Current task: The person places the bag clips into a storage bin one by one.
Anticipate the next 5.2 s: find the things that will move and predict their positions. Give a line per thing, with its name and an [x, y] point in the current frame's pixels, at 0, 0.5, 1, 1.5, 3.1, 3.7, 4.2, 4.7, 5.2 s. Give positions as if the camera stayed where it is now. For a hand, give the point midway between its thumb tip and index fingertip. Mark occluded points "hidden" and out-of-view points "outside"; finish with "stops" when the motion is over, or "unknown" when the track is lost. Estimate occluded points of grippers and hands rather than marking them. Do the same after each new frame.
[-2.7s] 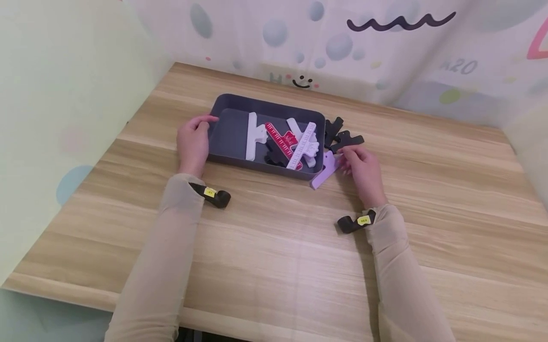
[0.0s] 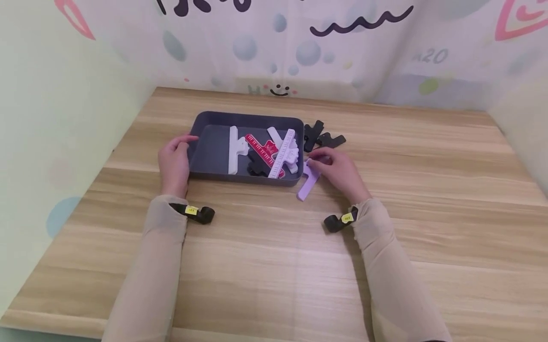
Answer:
large lavender bag clip: [309, 179] [309, 181] [309, 172] [312, 168] [309, 172] [314, 162] [314, 157] [300, 153] [275, 152]
right hand: [308, 159] [303, 164] [308, 160] [312, 153] [317, 155] [323, 155] [326, 152] [313, 148] [288, 146]

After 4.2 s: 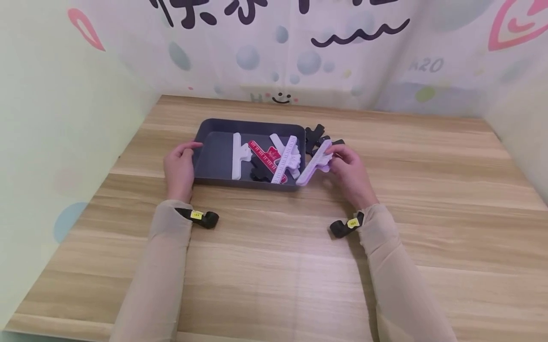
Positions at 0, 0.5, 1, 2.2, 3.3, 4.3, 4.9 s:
large lavender bag clip: [315, 162] [302, 159] [277, 157] [262, 164] [226, 167] stops
right hand: [327, 157] [315, 153] [290, 151] [272, 153] [305, 145] [331, 147] [337, 147]

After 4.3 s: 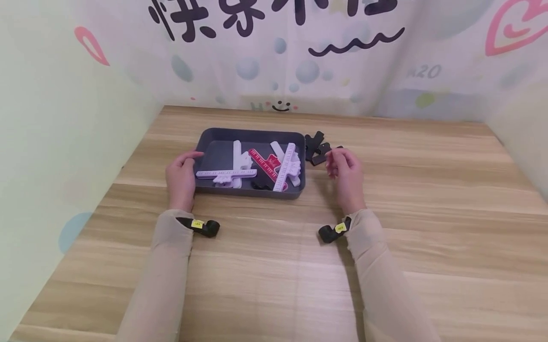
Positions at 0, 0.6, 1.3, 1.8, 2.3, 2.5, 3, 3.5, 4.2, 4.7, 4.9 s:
right hand: [329, 153] [336, 153] [334, 155] [330, 157] [326, 159] [325, 159] [323, 159] stops

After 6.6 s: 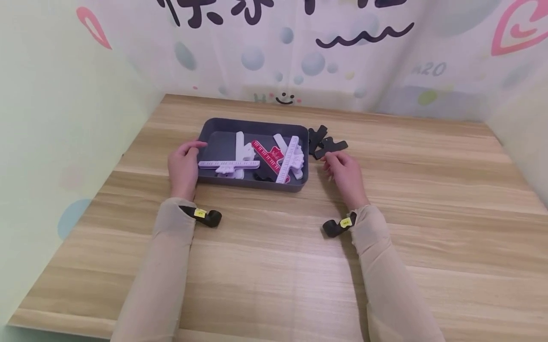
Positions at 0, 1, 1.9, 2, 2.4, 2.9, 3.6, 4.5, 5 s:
right hand: [324, 157] [322, 157] [318, 152] [316, 152] [304, 158] [325, 150] [329, 143] [326, 149] [326, 147]

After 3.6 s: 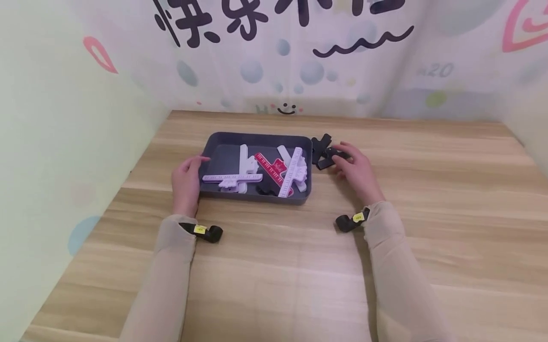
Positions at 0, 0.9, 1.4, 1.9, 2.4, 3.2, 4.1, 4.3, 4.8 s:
right hand: [332, 152] [328, 157] [329, 155] [336, 148] [346, 143] [342, 146] [344, 145] [342, 147] [340, 148]

